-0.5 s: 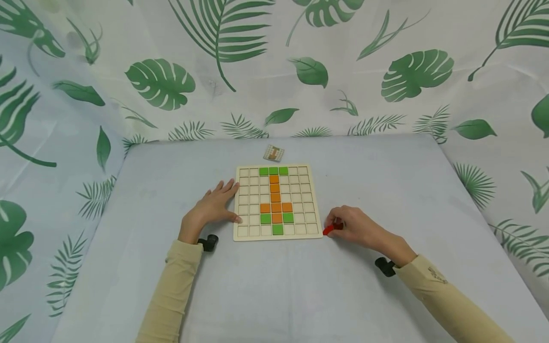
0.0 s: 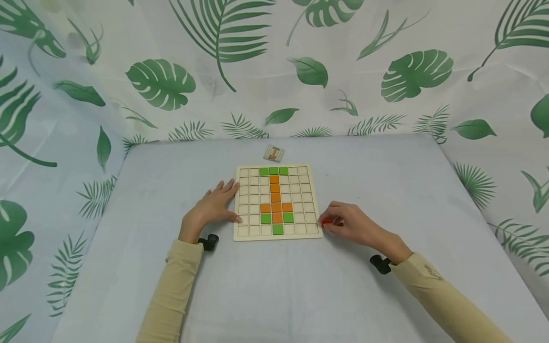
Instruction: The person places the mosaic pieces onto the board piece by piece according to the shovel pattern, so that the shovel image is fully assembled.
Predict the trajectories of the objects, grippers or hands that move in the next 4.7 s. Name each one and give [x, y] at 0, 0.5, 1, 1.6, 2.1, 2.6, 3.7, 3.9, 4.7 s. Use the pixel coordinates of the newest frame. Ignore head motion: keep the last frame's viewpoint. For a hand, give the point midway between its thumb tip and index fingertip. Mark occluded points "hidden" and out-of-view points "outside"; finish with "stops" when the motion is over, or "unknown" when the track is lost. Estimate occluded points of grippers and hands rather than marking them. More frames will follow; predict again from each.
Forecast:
red quarter-circle mosaic piece: [326, 222] [310, 220] [295, 219] [279, 223] [269, 227] stops
right hand: [331, 224] [316, 217] [303, 220] [288, 221] [275, 226] [272, 230] [288, 228] [294, 228] [325, 226]

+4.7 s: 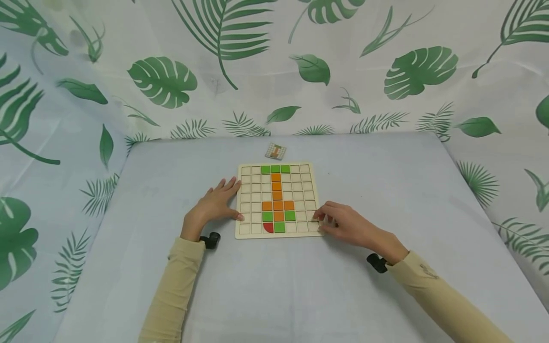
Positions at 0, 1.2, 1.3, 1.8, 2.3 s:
red quarter-circle mosaic piece: hidden [341, 226] [341, 226] [334, 227] [325, 221]
right hand: [327, 225] [349, 228] [349, 228] [345, 227] [336, 222]

